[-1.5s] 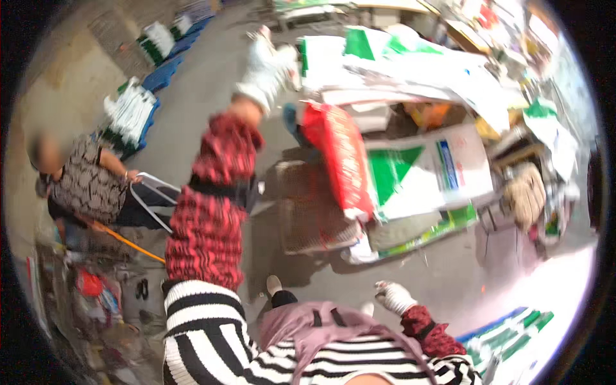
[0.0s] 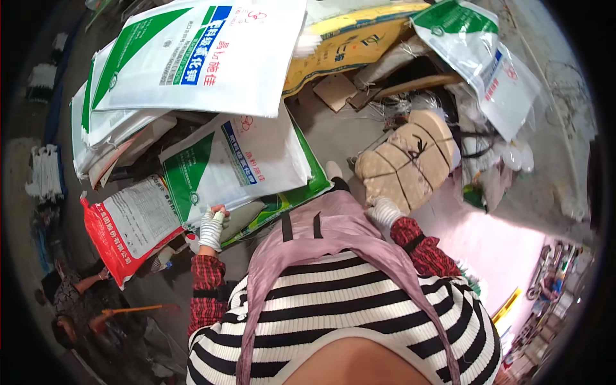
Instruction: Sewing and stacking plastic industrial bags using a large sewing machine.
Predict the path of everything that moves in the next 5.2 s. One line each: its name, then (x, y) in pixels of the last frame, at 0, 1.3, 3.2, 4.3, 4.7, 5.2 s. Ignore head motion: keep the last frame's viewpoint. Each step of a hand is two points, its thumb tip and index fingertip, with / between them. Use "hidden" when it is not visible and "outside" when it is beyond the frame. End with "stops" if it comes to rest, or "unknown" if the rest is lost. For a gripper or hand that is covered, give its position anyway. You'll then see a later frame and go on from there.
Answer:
stack of sewn white and green bags: (197, 56) (194, 68) (233, 172) (240, 154) (247, 167) (242, 165)
left hand: (223, 206)/(223, 204) (270, 107)/(271, 110) (297, 202)/(295, 200) (325, 175)/(325, 174) (306, 157)/(307, 156) (294, 153)/(300, 159)
right hand: (369, 210)/(369, 207) (301, 20)/(303, 17) (284, 83)/(277, 85) (238, 157)/(234, 158) (280, 197)/(284, 199) (286, 192)/(292, 191)

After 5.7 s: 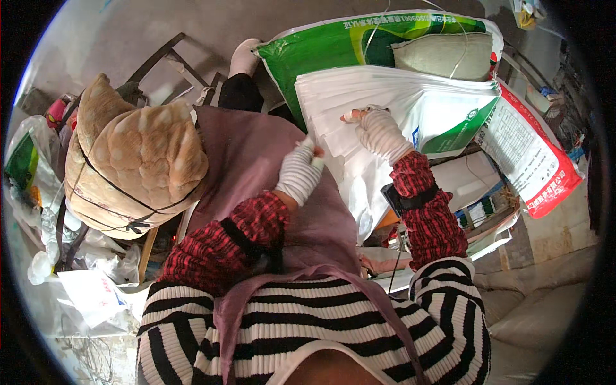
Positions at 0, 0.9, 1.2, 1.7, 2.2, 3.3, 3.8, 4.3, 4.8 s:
stack of sewn white and green bags: (395, 120) (398, 121) (393, 113) (397, 111) (395, 111) (394, 122) (399, 129) (395, 131) (380, 130)
left hand: (319, 152)/(318, 151) (316, 128)/(322, 121) (319, 132)/(326, 133) (304, 117)/(308, 114) (319, 129)/(317, 126) (305, 116)/(303, 112) (302, 99)/(298, 97) (236, 81)/(233, 72) (196, 169)/(202, 160)
right hand: (358, 126)/(348, 118) (361, 123)/(353, 119) (355, 110)/(347, 102) (332, 117)/(337, 114) (334, 87)/(330, 83) (323, 94)/(323, 90) (324, 100)/(323, 98) (430, 151)/(436, 146) (344, 184)/(343, 183)

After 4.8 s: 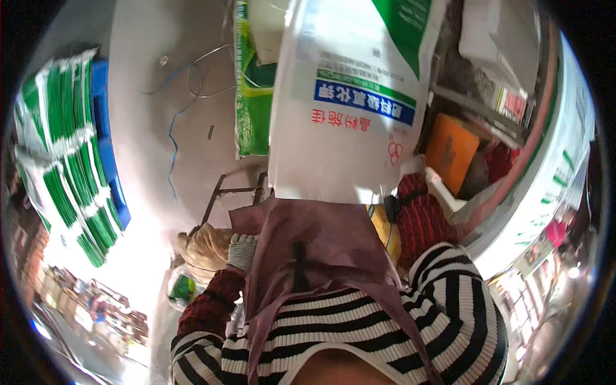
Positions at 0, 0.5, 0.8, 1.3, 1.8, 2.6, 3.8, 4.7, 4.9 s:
stack of bags with protruding clear liners: (549, 178) (549, 178) (549, 178) (439, 215) (421, 201) (475, 208) (502, 259) (497, 251) (497, 251)
single white and green printed bag: (558, 178) (558, 178) (558, 178) (461, 219) (443, 207) (492, 220) (510, 271) (510, 258) (510, 258)
left hand: (252, 243)/(255, 237) (237, 236)/(243, 226) (238, 237)/(246, 226) (254, 240)/(257, 234) (262, 245)/(261, 236) (338, 256)/(336, 240) (437, 288)/(465, 295) (530, 158)/(516, 155) (526, 170)/(514, 161)
right hand: (406, 158)/(409, 156) (335, 284)/(331, 277) (374, 307)/(372, 302) (419, 297)/(415, 298) (431, 291)/(429, 289) (426, 294)/(432, 292) (408, 297)/(408, 292) (365, 299)/(368, 293) (363, 295)/(366, 289)

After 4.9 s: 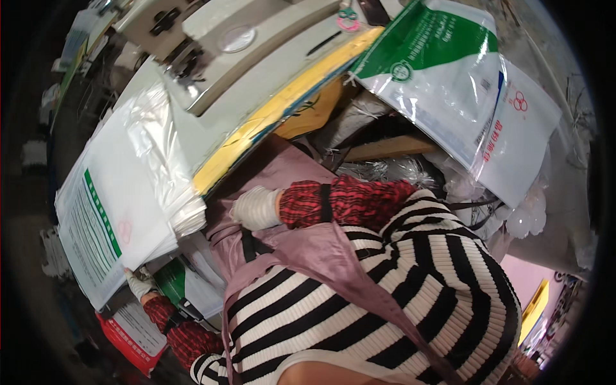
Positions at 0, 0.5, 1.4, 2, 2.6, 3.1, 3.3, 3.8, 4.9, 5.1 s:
single white and green printed bag: (106, 207) (106, 207) (106, 207) (108, 214) (116, 210) (116, 219) (114, 228) (122, 242) (135, 274) (133, 272)
left hand: (125, 267)/(131, 261) (130, 263)/(136, 265) (120, 212)/(117, 215) (156, 165)/(160, 169) (123, 197)/(129, 201) (132, 268)/(132, 270) (124, 281)/(127, 280) (143, 304)/(144, 300) (155, 329)/(150, 331) (164, 346)/(156, 346)
right hand: (251, 226)/(247, 223) (257, 221)/(253, 220) (204, 152)/(203, 155) (162, 154)/(171, 156) (180, 149)/(186, 146) (149, 139)/(149, 138) (143, 118)/(146, 98) (145, 146)/(141, 139) (177, 221)/(175, 224) (177, 212)/(173, 216)

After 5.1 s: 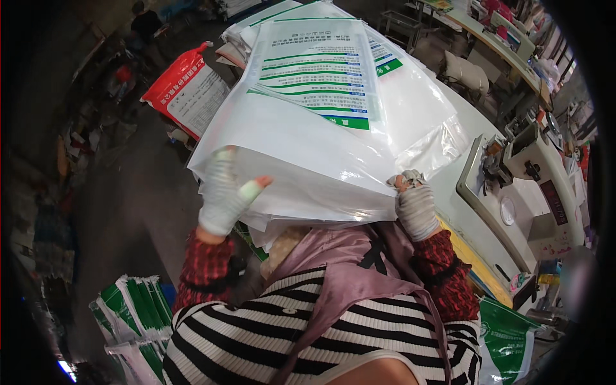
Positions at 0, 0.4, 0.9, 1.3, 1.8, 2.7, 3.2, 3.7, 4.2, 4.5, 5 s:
single white and green printed bag: (308, 116) (310, 118) (382, 127) (405, 144) (432, 111) (445, 106) (461, 106) (452, 120) (443, 118) (443, 124) (441, 141)
left hand: (247, 166)/(241, 151) (203, 148)/(211, 147) (426, 5)/outside (469, 163)/(464, 165) (431, 141)/(430, 141) (459, 178)/(460, 180) (459, 163)/(455, 159) (452, 229)/(450, 224) (445, 258)/(442, 256) (455, 234)/(452, 227) (488, 178)/(486, 176)
right hand: (402, 191)/(397, 186) (408, 197)/(401, 193) (415, 219)/(415, 209) (421, 285)/(435, 270) (459, 216)/(467, 198) (452, 200)/(462, 183) (461, 203)/(473, 187) (448, 206)/(464, 194) (452, 201)/(465, 191) (464, 193)/(473, 181) (449, 207)/(465, 194)

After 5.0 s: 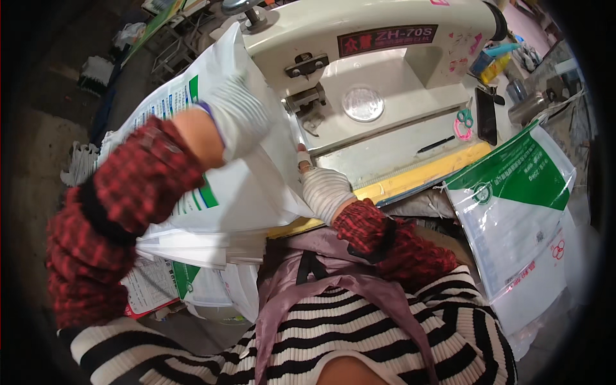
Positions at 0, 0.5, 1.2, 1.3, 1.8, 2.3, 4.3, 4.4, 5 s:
single white and green printed bag: (221, 173) (201, 165) (201, 180) (204, 180) (203, 174) (214, 183) (139, 179) (130, 196) (160, 218)
left hand: (273, 156)/(277, 148) (310, 189)/(309, 195) (283, 190)/(274, 161) (287, 190)/(288, 158) (287, 183)/(277, 159) (308, 181)/(306, 170) (91, 265)/(97, 258) (95, 272)/(99, 265) (177, 266)/(186, 251)
right hand: (305, 185)/(309, 151) (305, 173)/(304, 141) (315, 221)/(308, 212) (315, 223)/(307, 210) (312, 227)/(303, 208) (322, 195)/(317, 182) (265, 191)/(250, 181) (257, 201)/(242, 193) (219, 316)/(205, 298)

